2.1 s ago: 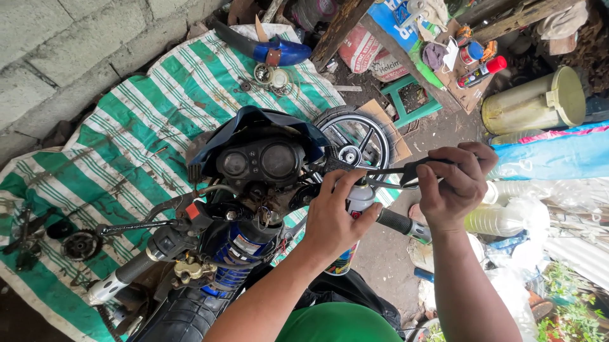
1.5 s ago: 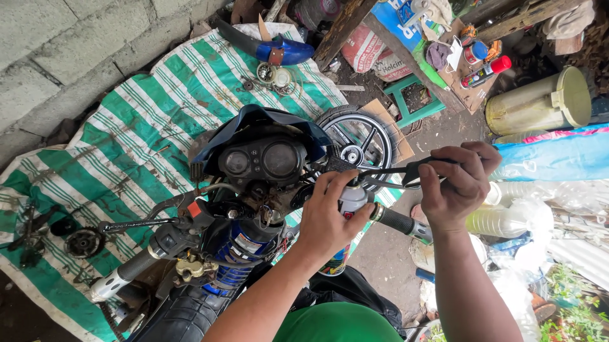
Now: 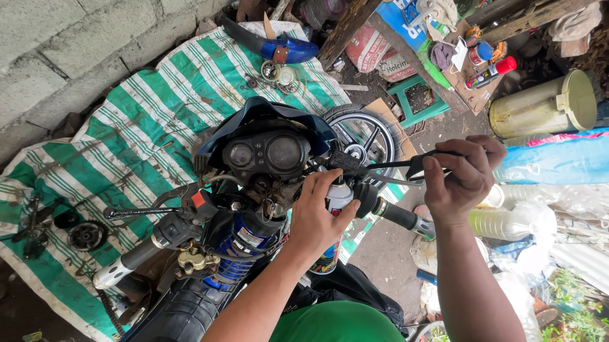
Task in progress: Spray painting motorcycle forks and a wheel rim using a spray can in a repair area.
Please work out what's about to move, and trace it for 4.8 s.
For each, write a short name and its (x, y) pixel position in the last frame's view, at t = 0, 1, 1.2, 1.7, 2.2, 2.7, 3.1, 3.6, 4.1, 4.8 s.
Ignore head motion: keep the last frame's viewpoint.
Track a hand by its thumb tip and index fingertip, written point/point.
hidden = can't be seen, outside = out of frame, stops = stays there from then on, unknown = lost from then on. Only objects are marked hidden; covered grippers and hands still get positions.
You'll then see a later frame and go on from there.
black and white spray paint can: (332, 228) (413, 272) (451, 273) (486, 219) (547, 164) (512, 193) (501, 168) (529, 260) (495, 282) (473, 245)
left hand: (356, 204)/(341, 173) (431, 271)/(382, 244) (476, 279)/(427, 251) (478, 271)/(422, 244) (386, 280)/(354, 277) (406, 315)/(381, 320) (404, 332)/(383, 332) unknown
right hand: (432, 154)/(429, 164) (461, 248)/(458, 231) (463, 293)/(450, 244) (503, 219)/(487, 186) (569, 159)/(553, 148) (525, 161)/(506, 157) (524, 148)/(510, 145) (524, 249)/(513, 237) (500, 258)/(486, 256) (479, 258)/(462, 225)

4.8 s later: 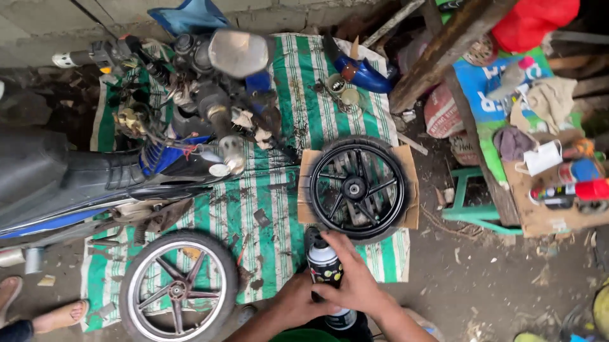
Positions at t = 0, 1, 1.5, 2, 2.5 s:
black and white spray paint can: (329, 280) (340, 199) (383, 251) (354, 228) outside
left hand: (338, 306)/(331, 283) (256, 273)/(241, 273) (247, 320)/(240, 324) (222, 334)/(216, 336) outside
right hand: (313, 285)/(321, 234) (322, 199)/(317, 171) (360, 244)/(357, 222) (334, 226)/(313, 203) outside/(375, 324)

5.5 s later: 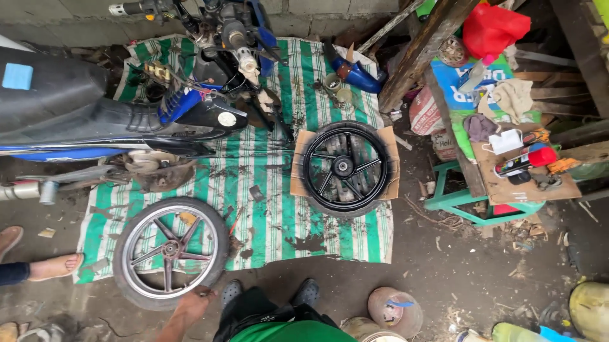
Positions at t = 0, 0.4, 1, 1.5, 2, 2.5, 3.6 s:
black and white spray paint can: hidden (411, 331) outside outside outside outside outside
left hand: (220, 290)/(214, 290) (229, 300)/(221, 301) (180, 307)/(176, 308) (160, 304)/(158, 309) (133, 341)/outside (131, 339)/(135, 330) (254, 276)/(248, 272)

